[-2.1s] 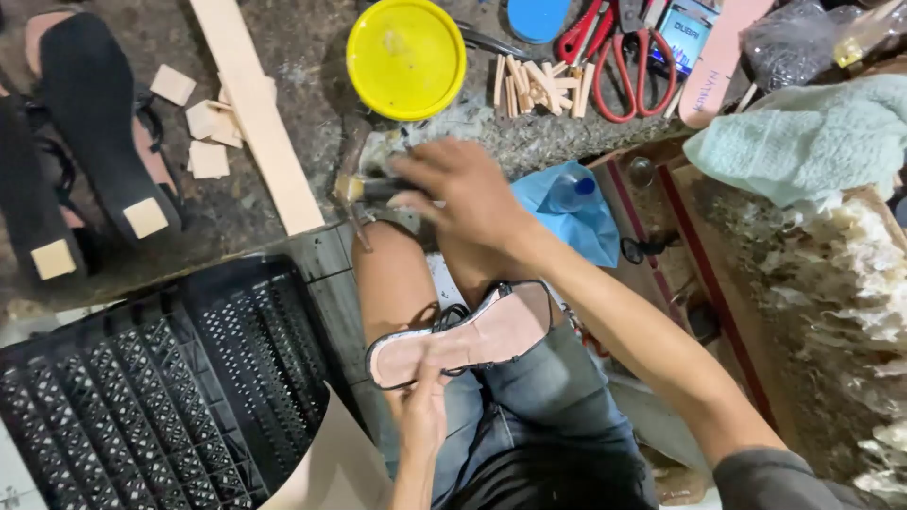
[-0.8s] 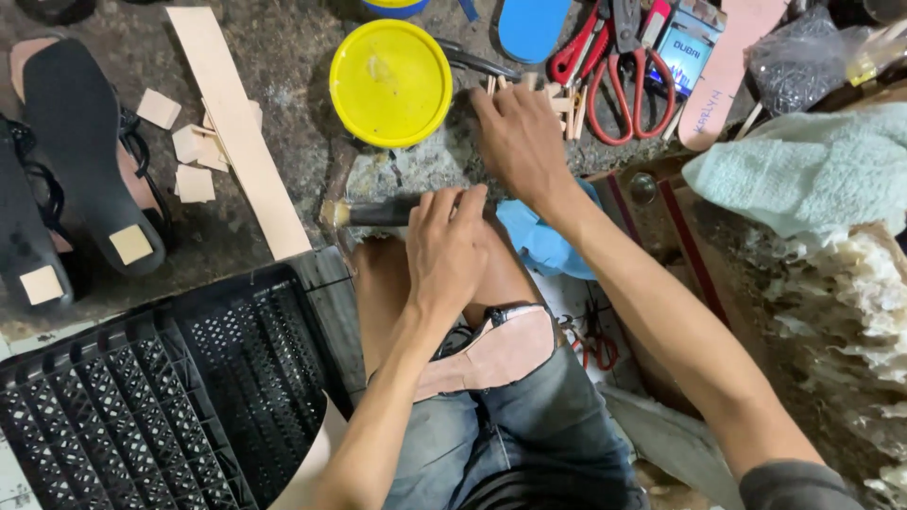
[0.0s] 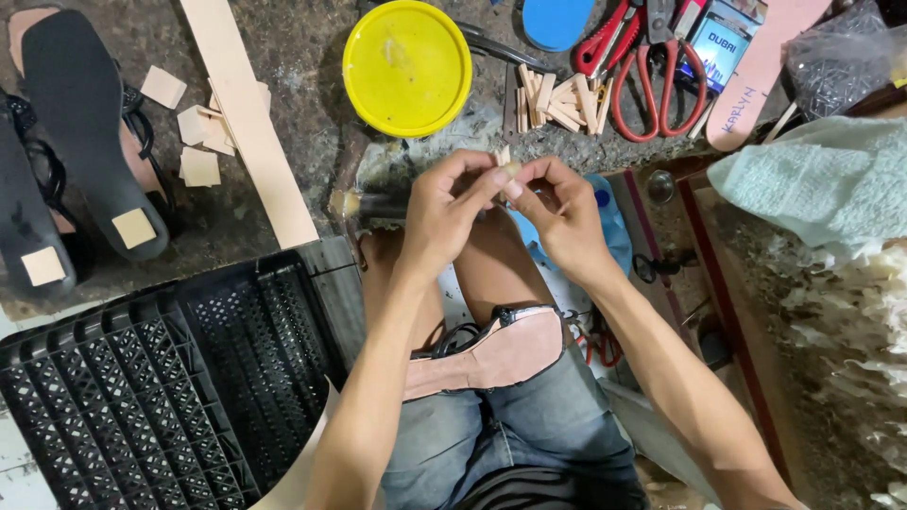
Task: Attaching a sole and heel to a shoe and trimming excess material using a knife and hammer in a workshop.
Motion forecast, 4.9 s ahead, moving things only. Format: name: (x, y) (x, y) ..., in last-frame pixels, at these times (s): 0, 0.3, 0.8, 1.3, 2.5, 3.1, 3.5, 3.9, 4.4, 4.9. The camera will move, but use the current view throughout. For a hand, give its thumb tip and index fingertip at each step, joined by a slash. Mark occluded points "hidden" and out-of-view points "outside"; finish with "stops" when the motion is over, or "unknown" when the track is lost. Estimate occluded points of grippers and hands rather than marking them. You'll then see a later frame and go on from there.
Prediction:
red-handled scissors: (658, 60) (658, 60) (658, 60) (658, 60) (625, 337) outside (536, 494) (535, 477) (576, 380) (632, 103)
small beige strip: (506, 164) (524, 157) (523, 178) (548, 188) (504, 325) (496, 408) (490, 413) (488, 404) (461, 373) (458, 364)
small beige strip: hidden (509, 134) (494, 170) (484, 127) stops
left hand: (512, 174)/(507, 169) (519, 149)/(511, 160) (497, 151)/(495, 162) (469, 152)/(476, 113) (495, 348)/(483, 302) (488, 433)/(483, 398) (488, 436)/(460, 394) (478, 418)/(472, 391) (458, 382)/(435, 342) (454, 374)/(437, 338)
right hand: (507, 183)/(512, 185) (531, 160)/(527, 162) (524, 178)/(531, 160) (556, 184)/(567, 167) (598, 359)/(604, 341) outside/(504, 461) outside/(511, 459) outside/(522, 462) (539, 365)/(569, 367) (642, 104)/(659, 98)

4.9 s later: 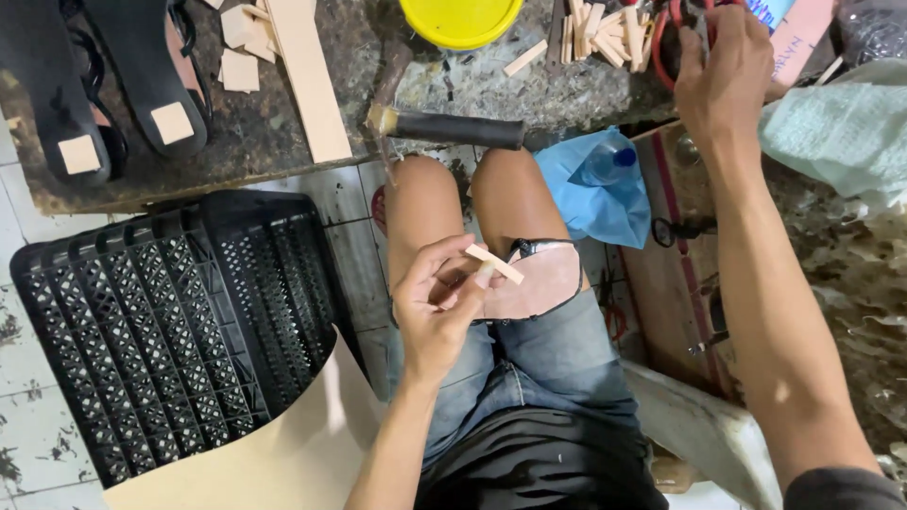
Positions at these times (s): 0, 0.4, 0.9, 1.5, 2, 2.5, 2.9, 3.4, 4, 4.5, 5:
pink sandal upper with black straps: (516, 290) (516, 290) (458, 323) (463, 320) (465, 315) (465, 316) (472, 313) (489, 299) (467, 297) (473, 307) (476, 306)
red-handled scissors: (683, 31) (699, 67) stops
small beige strip: (495, 264) (481, 289) (461, 303) (456, 310) (463, 306) (463, 302) (470, 303) (475, 304) (461, 298) stops
small beige strip: (526, 57) (526, 57) (526, 57) (526, 57) (526, 57) (526, 57) (526, 57) (526, 57) (495, 199) (469, 324) (470, 323)
left hand: (490, 274)/(475, 237) (477, 306)/(465, 279) (428, 314)/(420, 292) (428, 308)/(423, 293) (453, 305)/(428, 297) (459, 305)/(444, 295) (461, 305)/(449, 293) (460, 309)/(450, 296) (440, 307)/(429, 286) (443, 314)/(441, 292) (448, 316)/(439, 290)
right hand: (691, 37)/(711, 29) (494, 301)/(493, 286) (483, 301)/(476, 292) (477, 303)/(474, 303) (484, 302)/(481, 300) (484, 304)/(481, 302) (494, 287)/(501, 281) (512, 203)/(513, 200) (538, 124)/(530, 125) (480, 328)/(468, 319) (479, 322)/(473, 319)

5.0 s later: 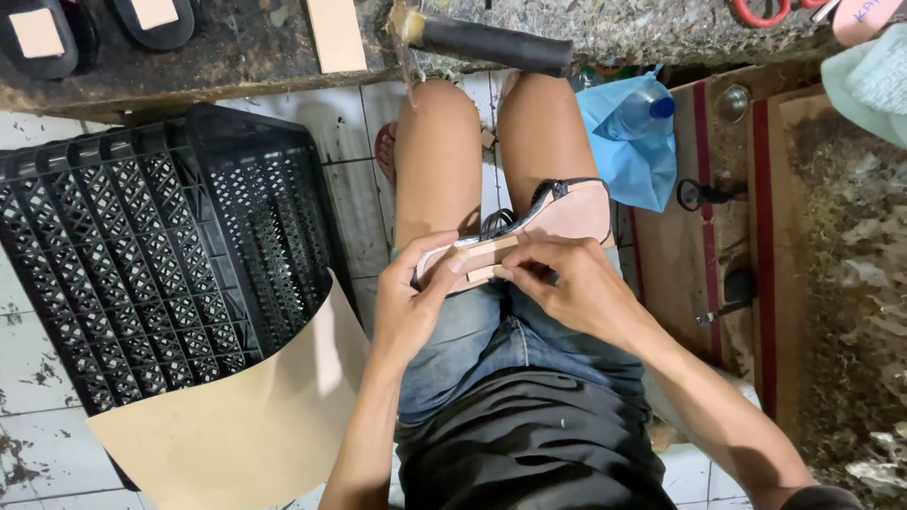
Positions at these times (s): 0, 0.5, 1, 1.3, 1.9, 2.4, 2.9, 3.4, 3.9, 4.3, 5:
pink sandal upper with black straps: (517, 246) (512, 243) (516, 240) (525, 240) (536, 250) (575, 332) (630, 357) (751, 359) outside outside (637, 313)
black sole with block heel: hidden hidden hidden hidden hidden hidden outside outside outside outside (697, 406)
small beige strip: (490, 246) (485, 243) (487, 243) (496, 246) (510, 255) (568, 346) (600, 335) (747, 337) outside outside (630, 310)
small beige strip: (486, 273) (492, 266) (494, 269) (501, 266) (516, 273) (601, 342) (643, 347) (790, 352) outside outside hidden
left hand: (468, 262)/(460, 233) (469, 271)/(453, 235) (479, 269)/(461, 234) (488, 261)/(483, 243) (486, 254)/(460, 213) (577, 320)/(558, 267) (614, 280)/(608, 276) (790, 301)/(779, 271) outside outside (636, 245)/(638, 213)
right hand: (504, 270)/(498, 266) (517, 262)/(533, 245) (512, 259)/(510, 243) (521, 261)/(514, 252) (540, 271)/(534, 252) (584, 334)/(594, 307) (668, 310)/(668, 317) outside outside outside (717, 407)/(712, 336)

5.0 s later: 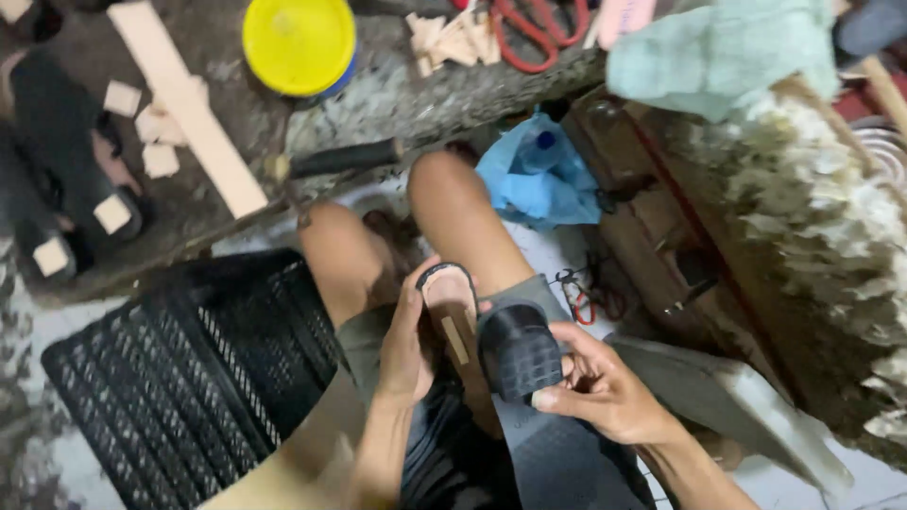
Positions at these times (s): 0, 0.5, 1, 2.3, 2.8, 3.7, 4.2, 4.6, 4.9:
pink sandal upper with black straps: (462, 340) (434, 314) (422, 334) (423, 333) (405, 334) (404, 350) (395, 364) (422, 351) (438, 344)
black sole with block heel: (539, 404) (497, 407) (496, 414) (483, 412) (483, 411) (466, 422) (451, 431) (435, 424) (452, 380)
left hand: (424, 289)/(439, 260) (401, 321)/(431, 288) (391, 357)/(418, 320) (394, 357)/(420, 320) (393, 372)/(415, 316) (426, 401)/(399, 329) (416, 408)/(389, 349) (384, 389)/(366, 352) (367, 409)/(349, 390)
right hand: (537, 399)/(525, 337) (490, 399)/(492, 309) (488, 406)/(480, 317) (476, 406)/(467, 316) (478, 401)/(471, 311) (467, 410)/(451, 330) (452, 425)/(431, 350) (453, 443)/(421, 338) (510, 387)/(453, 312)

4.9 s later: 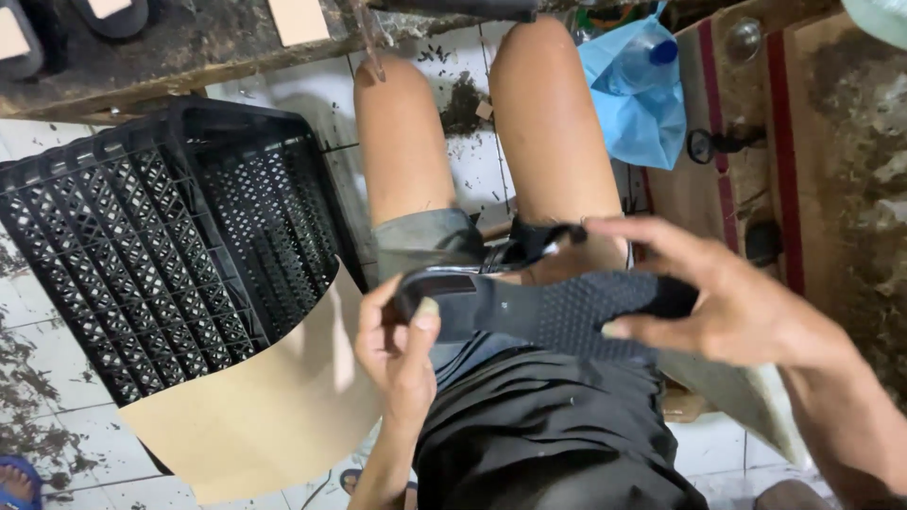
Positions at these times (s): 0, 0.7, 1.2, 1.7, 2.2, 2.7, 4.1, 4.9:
pink sandal upper with black straps: (531, 264) (546, 264) (551, 256) (553, 251) (554, 249) (554, 238) (557, 223) (559, 215)
black sole with block heel: (539, 309) (566, 312) (560, 304) (561, 303) (563, 298) (559, 293) (554, 277) (557, 273)
left hand: (430, 314)/(407, 285) (527, 345)/(520, 292) (533, 355)/(517, 293) (535, 331)/(516, 299) (536, 332)/(519, 299) (538, 326)/(521, 306) (544, 307)/(523, 306) (549, 294)/(523, 290)
right hand: (621, 338)/(582, 234) (624, 335)/(613, 259) (554, 321)/(572, 311) (562, 312)/(580, 303) (571, 309)/(586, 301) (554, 299)/(572, 290) (543, 275)/(560, 273) (576, 254)/(596, 250)

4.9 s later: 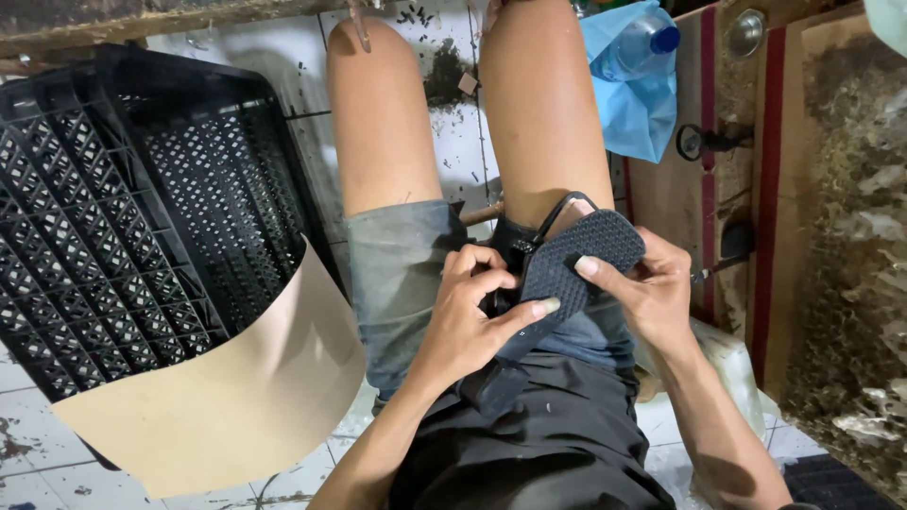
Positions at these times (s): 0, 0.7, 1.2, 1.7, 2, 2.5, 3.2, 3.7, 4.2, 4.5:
pink sandal upper with black straps: (561, 221) (547, 281) (476, 317) (476, 316) (476, 312) (473, 312) (462, 364) (462, 374) (458, 372) (441, 386)
black sole with block heel: (556, 283) (546, 328) (478, 379) (477, 373) (475, 373) (472, 374) (466, 408) (473, 425) (475, 410) (481, 389)
left hand: (548, 308)/(518, 299) (529, 346)/(500, 349) (437, 381)/(421, 359) (436, 376)/(422, 356) (439, 370)/(430, 354) (435, 365)/(429, 343) (426, 408)/(406, 412) (450, 418)/(427, 397) (464, 425)/(458, 385) (399, 395)/(454, 361)
right hand: (576, 263)/(597, 260) (585, 305)/(601, 295) (522, 357)/(541, 330) (512, 351)/(532, 321) (511, 345)/(532, 313) (507, 341)/(527, 313) (504, 395)/(519, 363) (503, 398)/(499, 370) (500, 392)/(480, 358) (494, 333)/(479, 323)

